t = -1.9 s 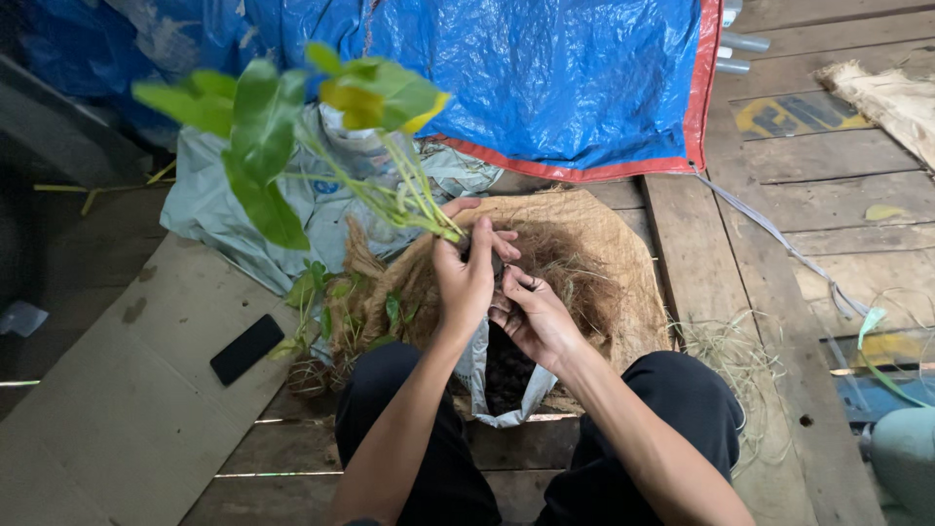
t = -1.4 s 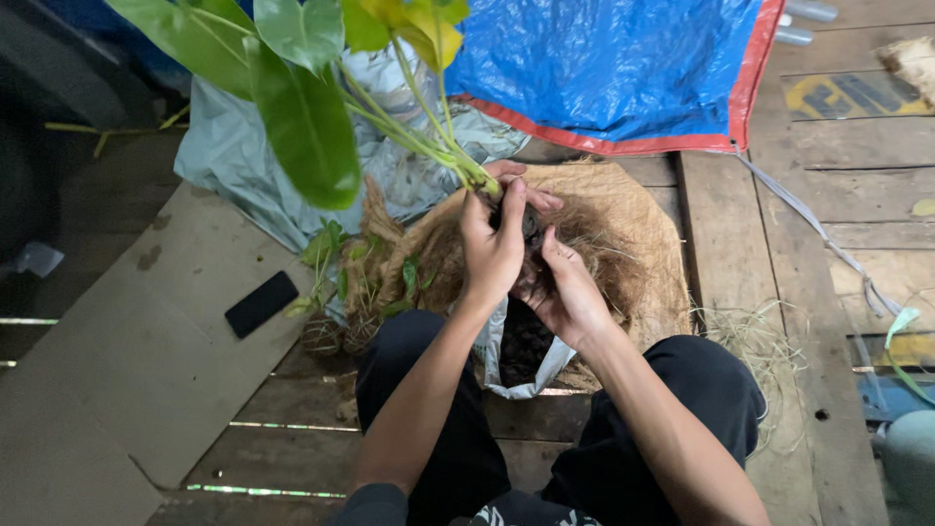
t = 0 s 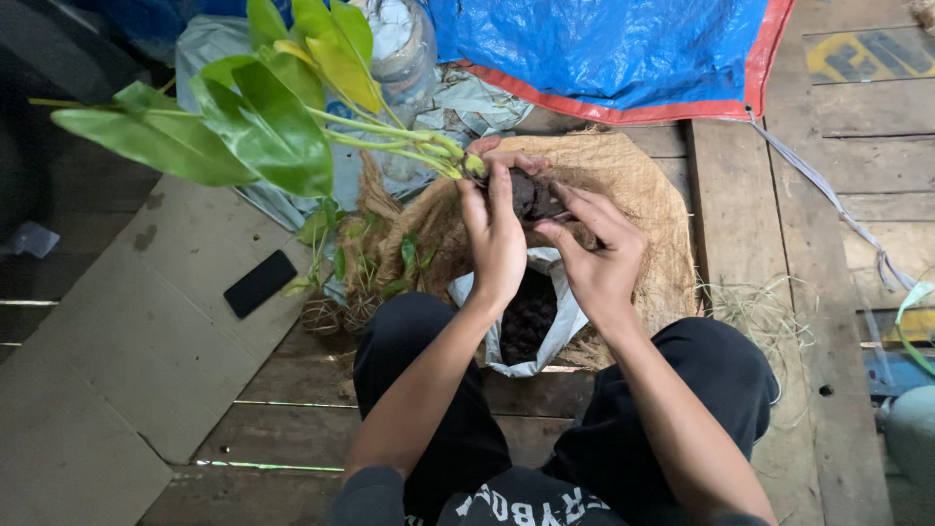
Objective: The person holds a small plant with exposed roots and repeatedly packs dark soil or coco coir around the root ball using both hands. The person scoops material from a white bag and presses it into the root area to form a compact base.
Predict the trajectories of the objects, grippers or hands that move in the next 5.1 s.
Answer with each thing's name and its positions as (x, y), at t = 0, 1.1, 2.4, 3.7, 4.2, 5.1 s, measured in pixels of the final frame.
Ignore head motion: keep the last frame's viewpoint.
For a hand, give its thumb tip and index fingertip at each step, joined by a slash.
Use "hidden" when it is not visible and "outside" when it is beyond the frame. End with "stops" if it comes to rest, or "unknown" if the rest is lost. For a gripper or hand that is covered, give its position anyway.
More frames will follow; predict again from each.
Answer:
leafy plant with soil root ball: (453, 158) (483, 143) (451, 164) (469, 164) (446, 167) (461, 174)
left hand: (498, 167)/(504, 150) (530, 174)/(527, 142) (488, 156)/(497, 142) (524, 175)/(523, 163) (479, 161)/(514, 178) (494, 177)/(520, 181)
right hand: (542, 226)/(558, 192) (551, 218)/(566, 185) (541, 230)/(540, 201) (564, 218)/(543, 214) (542, 225)/(544, 197) (549, 229)/(555, 217)

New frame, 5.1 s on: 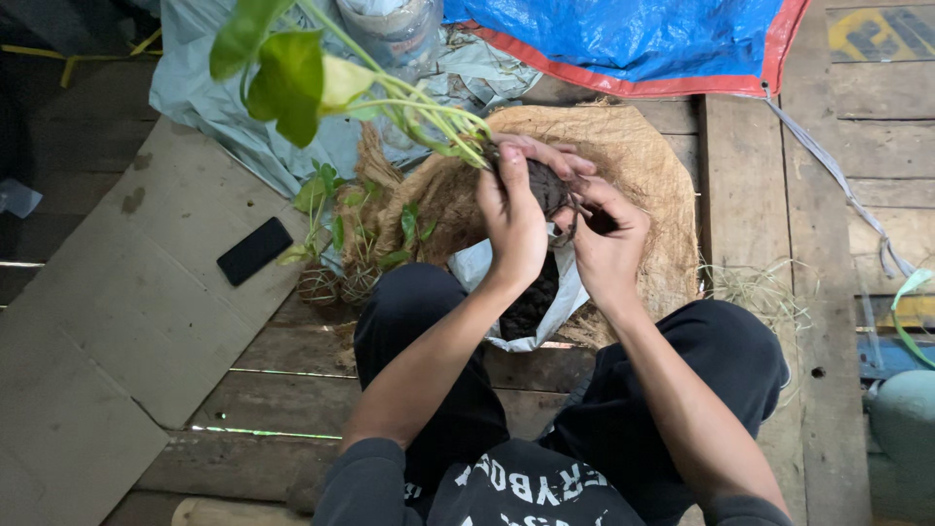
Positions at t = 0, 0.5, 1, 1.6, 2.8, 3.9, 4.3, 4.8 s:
leafy plant with soil root ball: (472, 146) (480, 137) (488, 128) (476, 147) (465, 163) (458, 149) (470, 130) (455, 128)
left hand: (507, 150)/(534, 155) (517, 149)/(539, 148) (542, 135)/(545, 123) (536, 129)/(532, 116) (530, 138)/(528, 125) (513, 132)/(514, 116) (516, 127)/(523, 113) (488, 121)/(494, 103)
right hand: (560, 209)/(567, 196) (564, 214)/(571, 179) (560, 201)/(569, 170) (570, 197)/(558, 172) (558, 202)/(544, 183) (570, 191)/(541, 176) (570, 177)/(537, 195) (530, 213)/(546, 176)

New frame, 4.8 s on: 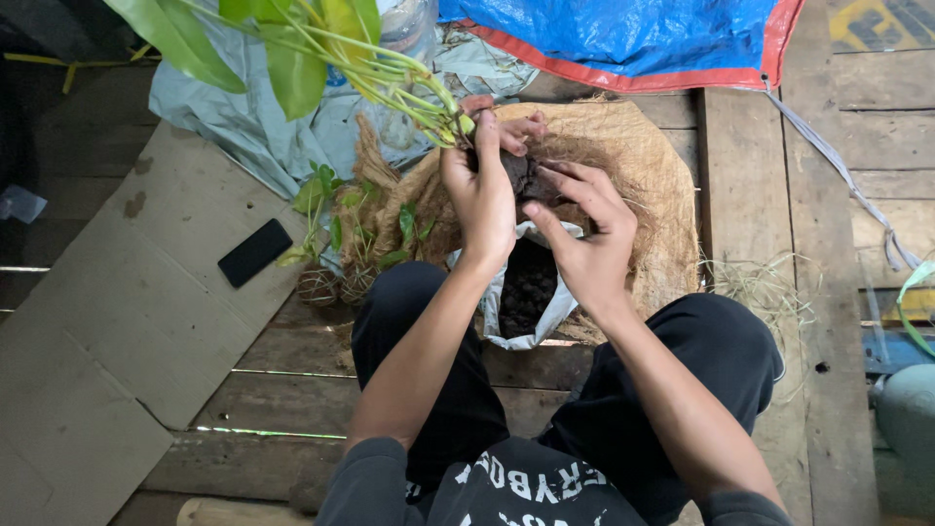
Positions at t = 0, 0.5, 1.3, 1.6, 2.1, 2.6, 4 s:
leafy plant with soil root ball: (453, 126) (470, 122) (468, 124) (471, 123) (486, 120) (485, 122) (471, 124)
left hand: (486, 118)/(491, 100) (510, 128)/(503, 100) (499, 128)/(503, 110) (506, 128)/(518, 135) (514, 132)/(528, 106) (514, 131)/(525, 107) (499, 131)/(510, 105)
right hand: (529, 210)/(545, 173) (541, 205)/(553, 182) (597, 173)/(615, 160) (610, 173)/(611, 153) (557, 208)/(561, 188) (591, 182)/(593, 173) (563, 196)/(577, 185)

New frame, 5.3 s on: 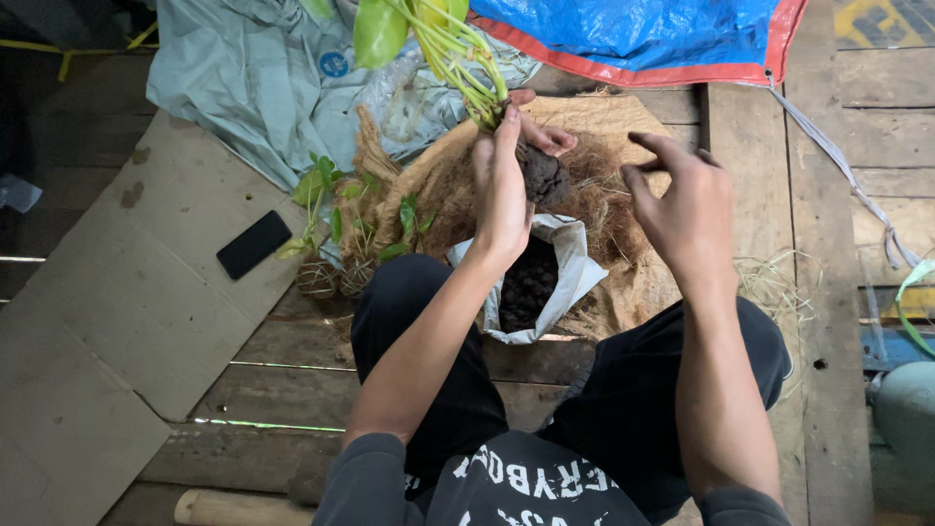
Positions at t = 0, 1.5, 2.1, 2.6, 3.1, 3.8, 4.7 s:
leafy plant with soil root ball: (486, 105) (449, 136) (431, 134) (437, 135) (445, 134) (444, 136) (537, 143)
left hand: (507, 111)/(536, 97) (481, 121)/(508, 139) (456, 115)/(489, 142) (460, 116)/(493, 143) (468, 119)/(503, 140) (468, 117)/(503, 142) (595, 157)/(598, 154)
right hand: (625, 171)/(633, 134) (554, 210)/(558, 188) (637, 169)/(653, 151) (630, 169)/(640, 162) (613, 176)/(633, 165) (607, 186)/(650, 164) (630, 172)/(629, 147)

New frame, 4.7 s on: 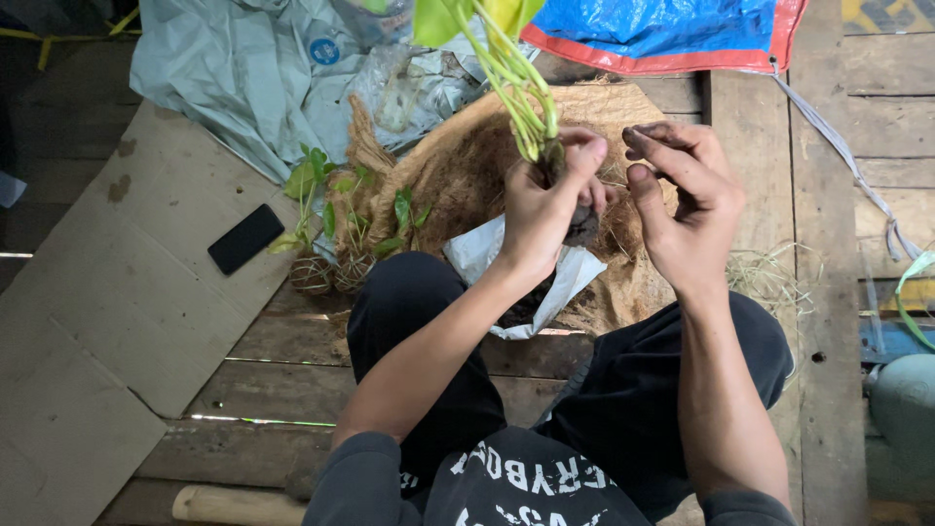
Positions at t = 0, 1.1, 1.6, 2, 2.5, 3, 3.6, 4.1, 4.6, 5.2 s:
leafy plant with soil root ball: (536, 134) (543, 141) (582, 157) (533, 128) (512, 126) (503, 121) (499, 116) (451, 130) (456, 133) (450, 128)
left hand: (596, 150)/(600, 146) (595, 153)/(606, 152) (628, 188)/(630, 186) (586, 152)/(592, 148) (561, 135)/(569, 131) (542, 124)/(567, 126) (533, 119)/(562, 125) (481, 115)/(506, 105) (487, 121)/(514, 118) (483, 114)/(521, 133)
right hand: (633, 165)/(632, 140) (639, 164)/(633, 149) (638, 171)/(635, 170) (653, 160)/(653, 152) (655, 168)/(700, 133) (670, 155)/(701, 99) (673, 146)/(684, 116) (542, 217)/(554, 170) (541, 219)/(548, 188) (544, 210)/(554, 176)

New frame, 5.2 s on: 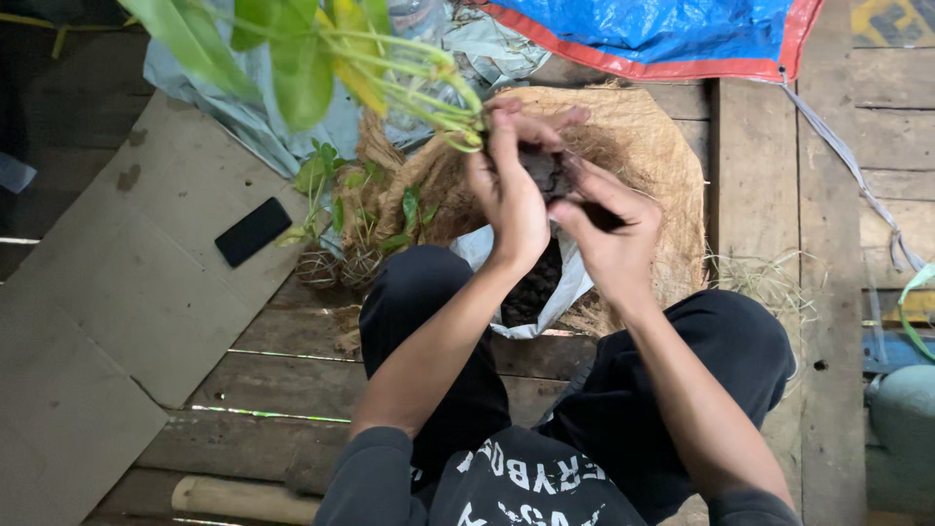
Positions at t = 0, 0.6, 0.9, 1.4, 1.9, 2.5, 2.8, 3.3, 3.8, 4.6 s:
leafy plant with soil root ball: (465, 126) (459, 139) (478, 127) (503, 122) (512, 120) (510, 136) (479, 144) (507, 147) (531, 147) (552, 150)
white bag of dark soil: (532, 283) (532, 283) (532, 283) (532, 283) (532, 283) (532, 283) (555, 240) (545, 244) (545, 248) (538, 234)
left hand: (499, 112)/(536, 131) (488, 136)/(519, 134) (511, 125)/(530, 118) (545, 142)/(552, 113) (545, 138)/(563, 127) (536, 146)/(555, 138) (510, 155)/(523, 145) (536, 160)/(549, 154) (557, 160)/(572, 150) (575, 162)/(594, 153)
right hand: (556, 209)/(568, 176) (558, 211)/(564, 191) (564, 204)/(569, 181) (572, 192)/(565, 182) (606, 191)/(593, 191) (558, 296)/(552, 271) (571, 281)/(573, 257) (582, 261)/(604, 259) (612, 256)/(618, 254) (600, 253)/(603, 252)

